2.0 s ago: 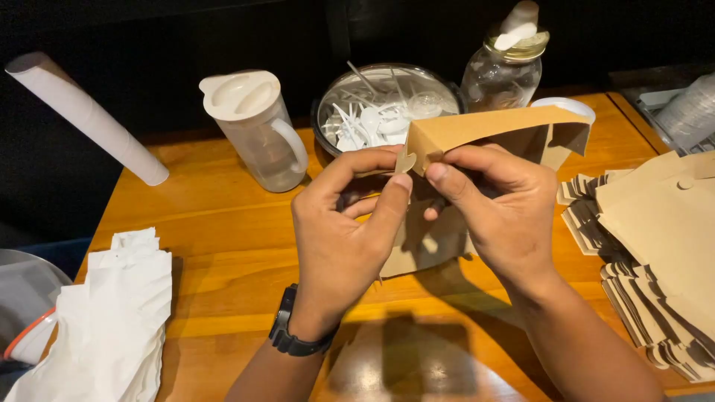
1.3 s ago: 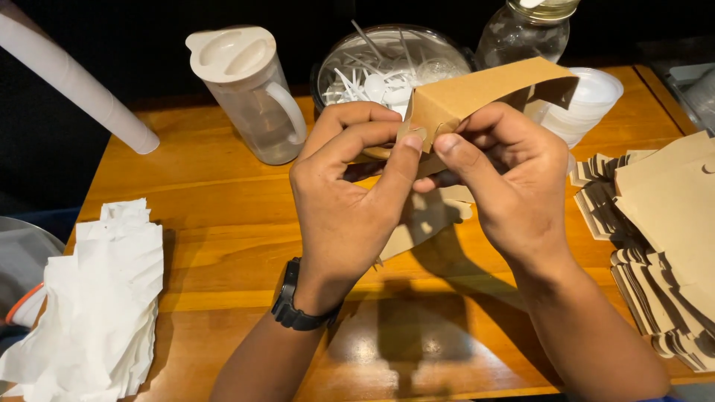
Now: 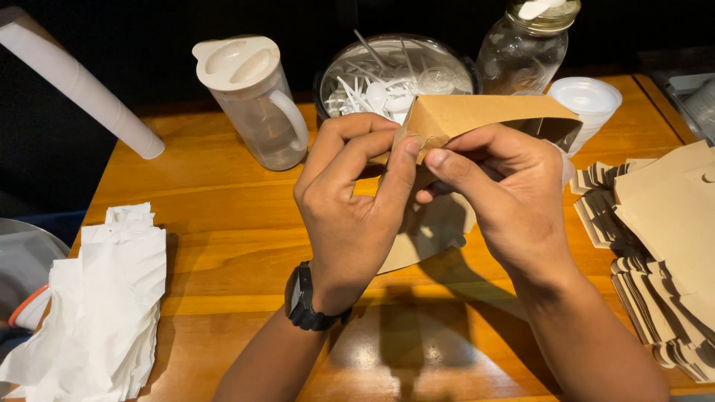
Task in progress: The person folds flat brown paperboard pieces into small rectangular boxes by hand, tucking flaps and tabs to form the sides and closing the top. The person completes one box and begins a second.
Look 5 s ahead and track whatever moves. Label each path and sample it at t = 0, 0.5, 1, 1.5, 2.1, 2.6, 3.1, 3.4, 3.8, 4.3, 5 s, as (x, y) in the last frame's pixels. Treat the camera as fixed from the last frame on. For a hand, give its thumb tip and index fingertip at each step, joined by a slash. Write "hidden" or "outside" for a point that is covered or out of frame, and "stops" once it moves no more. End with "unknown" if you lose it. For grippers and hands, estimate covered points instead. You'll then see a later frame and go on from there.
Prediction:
brown paperboard box: (452, 145) (446, 144) (454, 160) (455, 168) (453, 168) (430, 194) (437, 221) (427, 215) (408, 222) (398, 223) (412, 216)
left hand: (407, 138)/(407, 139) (405, 139)/(405, 140) (412, 143)/(423, 135) (422, 145)/(414, 132) (424, 155)/(414, 130) (406, 158)/(469, 144) (390, 165)/(444, 163) (390, 166)/(436, 157) (381, 155)/(443, 157) (389, 143)/(441, 150) (385, 136)/(436, 137)
right hand: (428, 156)/(433, 162) (422, 159)/(430, 162) (442, 140)/(439, 141) (434, 148)/(432, 152) (454, 154)/(447, 168) (431, 204)/(449, 237) (421, 184)/(416, 222) (412, 184)/(416, 205) (423, 182)/(406, 187) (414, 176)/(407, 187) (410, 182)/(401, 185)

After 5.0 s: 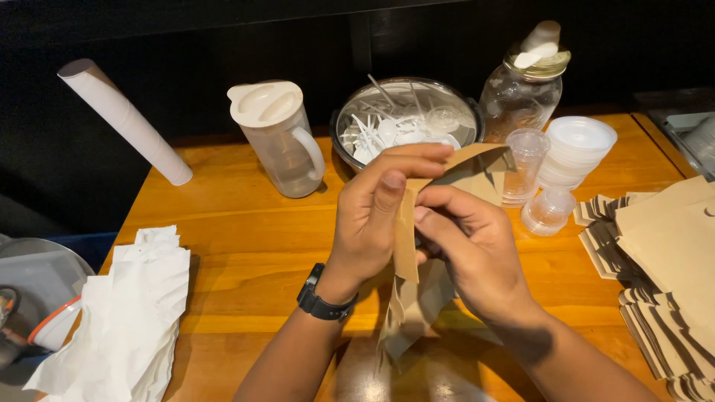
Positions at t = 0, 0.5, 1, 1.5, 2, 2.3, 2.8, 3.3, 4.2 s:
brown paperboard box: (419, 240) (445, 233) (469, 187) (425, 177) (396, 181) (391, 182) (385, 181) (371, 186) (376, 182)
left hand: (396, 173)/(439, 174) (322, 134)/(370, 146) (350, 207)/(341, 211) (424, 182)/(417, 179) (442, 190)/(447, 176) (443, 190)/(438, 179) (437, 193)/(436, 176) (424, 194)/(424, 187) (397, 200)/(389, 193)
right hand: (418, 211)/(410, 213) (584, 154)/(639, 111) (567, 132)/(567, 121) (484, 179)/(481, 175) (469, 180)/(464, 174) (466, 182)/(462, 177) (463, 190)/(453, 176) (452, 194)/(456, 188) (433, 218)/(436, 194)

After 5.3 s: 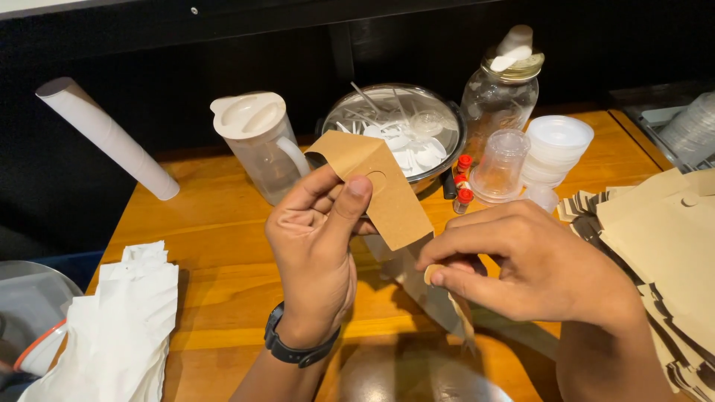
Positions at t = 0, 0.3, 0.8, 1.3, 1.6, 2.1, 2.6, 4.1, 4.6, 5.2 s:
brown paperboard box: (385, 207) (418, 168) (438, 156) (394, 174) (361, 168) (352, 163) (347, 162) (387, 191) (392, 189) (378, 184)
left hand: (359, 182)/(357, 167) (466, 289)/(413, 165) (439, 215)/(457, 205) (438, 211)/(422, 172) (428, 200)/(422, 179) (429, 215)/(427, 190) (423, 213)/(413, 182) (403, 190)/(388, 165) (406, 190)/(400, 168) (404, 188)/(384, 157)
right hand: (427, 275)/(425, 276) (447, 201)/(446, 198) (456, 191)/(488, 177) (483, 163)/(464, 155) (466, 180)/(444, 157) (454, 186)/(471, 150) (446, 183)/(461, 146) (439, 179)/(465, 138) (429, 184)/(462, 136) (431, 177)/(483, 143)

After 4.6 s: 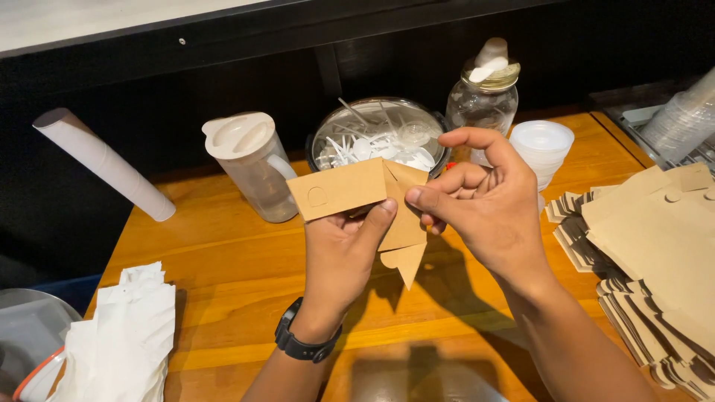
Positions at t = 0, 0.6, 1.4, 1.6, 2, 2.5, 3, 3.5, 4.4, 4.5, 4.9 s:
brown paperboard box: (374, 201) (360, 196) (313, 190) (313, 191) (322, 193) (331, 196) (330, 201) (332, 193) (328, 201) (328, 200) (337, 197)
left hand: (388, 200)/(381, 180) (386, 199)/(366, 170) (329, 175)/(318, 165) (334, 179)/(322, 168) (355, 186)/(347, 174) (370, 191)/(369, 202) (373, 195)/(358, 193) (375, 193)/(364, 199) (369, 195)/(349, 182) (371, 194)/(356, 185) (345, 184)/(333, 156)
right hand: (408, 195)/(437, 148) (410, 187)/(458, 153) (393, 210)/(408, 198) (378, 271)/(369, 204) (392, 207)/(406, 211) (397, 209)/(420, 225) (396, 215)/(413, 226) (387, 208)/(403, 214) (391, 203)/(401, 199) (392, 202)/(400, 195) (377, 286)/(385, 146)

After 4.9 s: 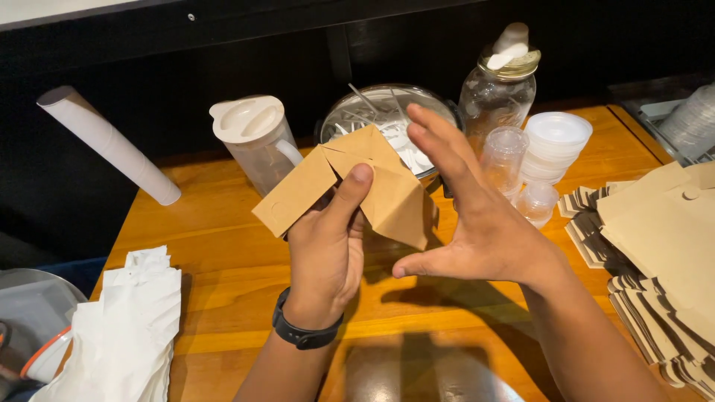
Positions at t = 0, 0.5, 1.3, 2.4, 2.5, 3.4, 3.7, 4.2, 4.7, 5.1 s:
brown paperboard box: (352, 184) (387, 181) (327, 168) (379, 179) (380, 178) (424, 266) (425, 265) (402, 202) (386, 179) (372, 154)
left hand: (361, 171)/(348, 141) (465, 248)/(449, 200) (401, 208)/(383, 164) (411, 206)/(425, 194) (408, 206)/(425, 188) (422, 215)/(426, 203) (417, 212)/(429, 204) (406, 200)/(412, 176) (410, 199)/(410, 161) (415, 187)/(418, 182)
right hand: (393, 277)/(407, 130) (427, 165)/(456, 94) (401, 221)/(407, 159) (441, 194)/(419, 175) (439, 195)/(433, 174) (443, 212)/(423, 185) (439, 191)/(432, 181) (446, 195)/(427, 198) (429, 189)/(435, 172) (420, 192)/(439, 182)

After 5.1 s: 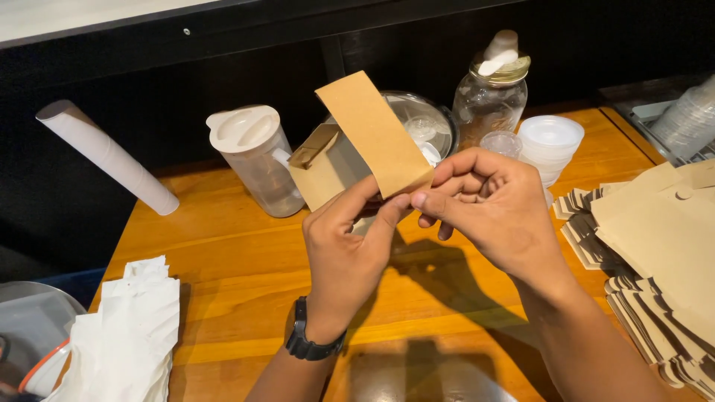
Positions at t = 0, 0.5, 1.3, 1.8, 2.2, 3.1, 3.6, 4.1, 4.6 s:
brown paperboard box: (363, 162) (408, 184) (403, 199) (401, 201) (388, 209) (385, 208) (387, 214) (379, 208) (376, 220)
left hand: (406, 193)/(408, 188) (407, 202)/(402, 173) (406, 204)/(400, 181) (408, 202)/(402, 173) (383, 189)/(367, 170) (350, 177)/(346, 165) (344, 176)/(339, 167) (367, 181)/(365, 183) (379, 190)/(374, 205)
right hand: (411, 198)/(430, 187) (429, 181)/(439, 175) (431, 175)/(435, 181) (427, 175)/(431, 187) (397, 221)/(429, 164) (400, 232)/(403, 210) (436, 211)/(404, 192) (405, 233)/(426, 205) (393, 243)/(404, 235)

